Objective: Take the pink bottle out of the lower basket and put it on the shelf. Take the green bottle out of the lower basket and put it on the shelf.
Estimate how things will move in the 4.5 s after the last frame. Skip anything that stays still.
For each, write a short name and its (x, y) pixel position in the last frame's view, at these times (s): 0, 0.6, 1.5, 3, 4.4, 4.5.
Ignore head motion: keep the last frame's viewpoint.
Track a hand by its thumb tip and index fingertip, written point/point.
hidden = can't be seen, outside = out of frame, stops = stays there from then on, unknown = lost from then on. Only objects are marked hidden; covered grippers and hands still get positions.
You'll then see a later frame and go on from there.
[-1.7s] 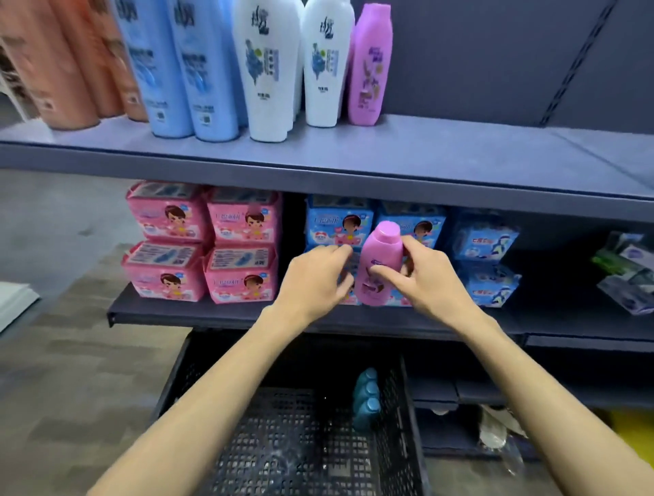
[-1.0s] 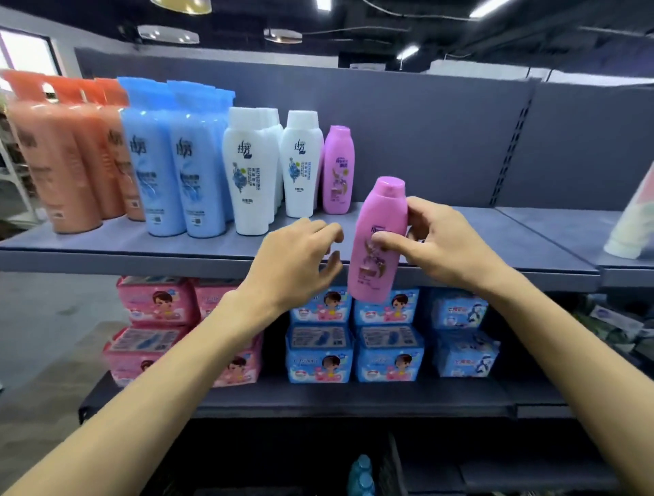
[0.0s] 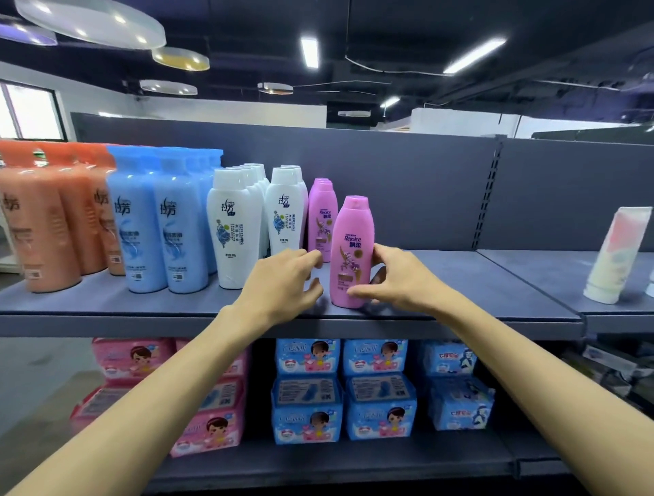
pink shampoo bottle: (352, 253) (340, 240) (325, 227) (323, 261) stops
left hand: (319, 277)/(320, 264) (305, 263)/(297, 258) (307, 258)/(299, 251) (332, 441)/(330, 430) outside outside
right hand: (347, 290)/(350, 259) (333, 284)/(345, 259) (324, 265)/(336, 250) (358, 441)/(373, 420) outside outside

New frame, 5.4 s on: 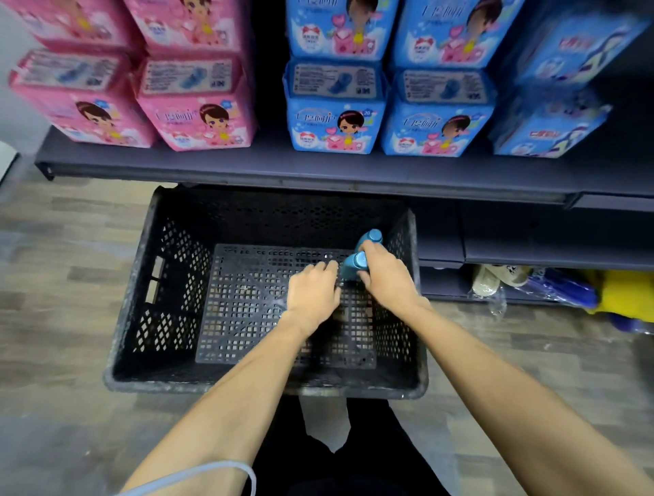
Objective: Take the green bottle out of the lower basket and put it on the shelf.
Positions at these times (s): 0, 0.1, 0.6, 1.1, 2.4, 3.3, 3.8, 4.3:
teal green shampoo bottle: (353, 266) (355, 259) (360, 210) (369, 139) hidden hidden hidden outside
left hand: (338, 284)/(330, 270) (339, 275)/(330, 261) (341, 219)/(332, 200) (346, 141)/(341, 124) unknown
right hand: (362, 272)/(365, 257) (364, 265)/(366, 249) (367, 212)/(371, 184) (371, 131)/(376, 92) unknown

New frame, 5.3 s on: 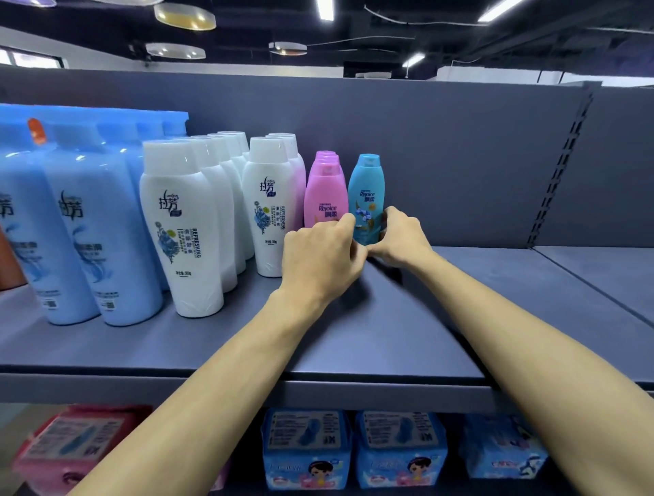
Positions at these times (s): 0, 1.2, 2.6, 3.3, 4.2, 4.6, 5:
teal green shampoo bottle: (366, 200) (362, 188) stops
left hand: (352, 243)/(341, 242) (347, 263)/(335, 262) outside outside outside outside outside
right hand: (358, 250)/(378, 228) (376, 288)/(390, 267) outside outside outside outside outside/(333, 478)

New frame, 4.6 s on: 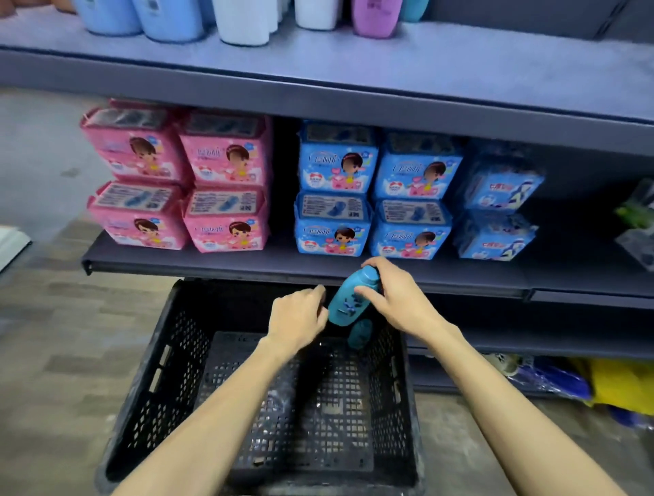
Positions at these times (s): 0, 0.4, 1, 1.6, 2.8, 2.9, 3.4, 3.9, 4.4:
teal green shampoo bottle: (353, 297) (361, 261) (383, 202) (449, 31) outside outside outside outside outside
left hand: (323, 308)/(319, 301) (332, 258)/(326, 252) (355, 200)/(349, 190) (404, 46)/(396, 25) outside outside (406, 3)/outside (417, 3)/outside outside
right hand: (356, 288)/(361, 269) (361, 243)/(364, 218) (386, 176)/(388, 147) outside outside outside (425, 60)/(438, 8) (434, 50)/outside (430, 37)/outside

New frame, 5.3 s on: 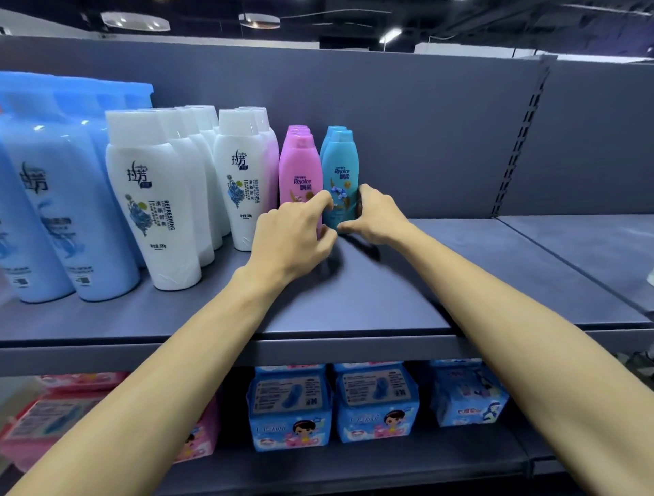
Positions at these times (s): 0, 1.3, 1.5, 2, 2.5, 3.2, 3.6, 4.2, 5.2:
left hand: (326, 229)/(326, 212) (332, 240)/(324, 226) (326, 237)/(315, 224) (310, 284)/(292, 278) (305, 450)/(284, 442) outside outside outside outside
right hand: (338, 228)/(352, 204) (354, 239)/(372, 210) (365, 237)/(369, 209) (339, 274)/(344, 231) (332, 444)/(328, 393) outside outside outside outside

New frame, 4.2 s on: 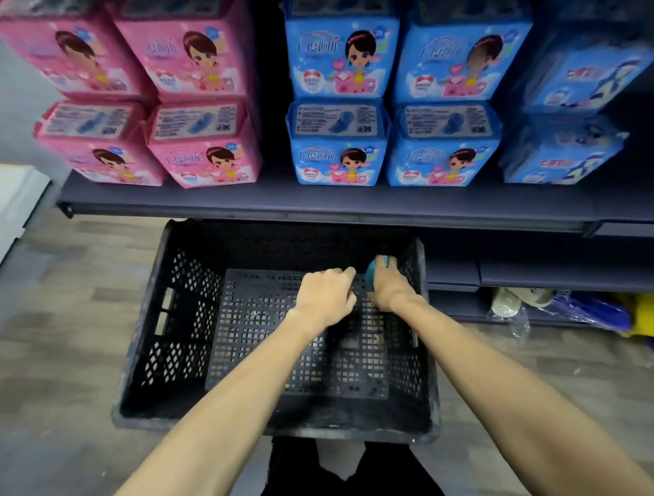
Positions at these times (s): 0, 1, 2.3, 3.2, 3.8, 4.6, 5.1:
left hand: (351, 288)/(346, 277) (341, 287)/(336, 277) (343, 128)/(324, 123) unknown
right hand: (376, 294)/(379, 257) (373, 277)/(375, 262) (394, 101)/(415, 57) unknown

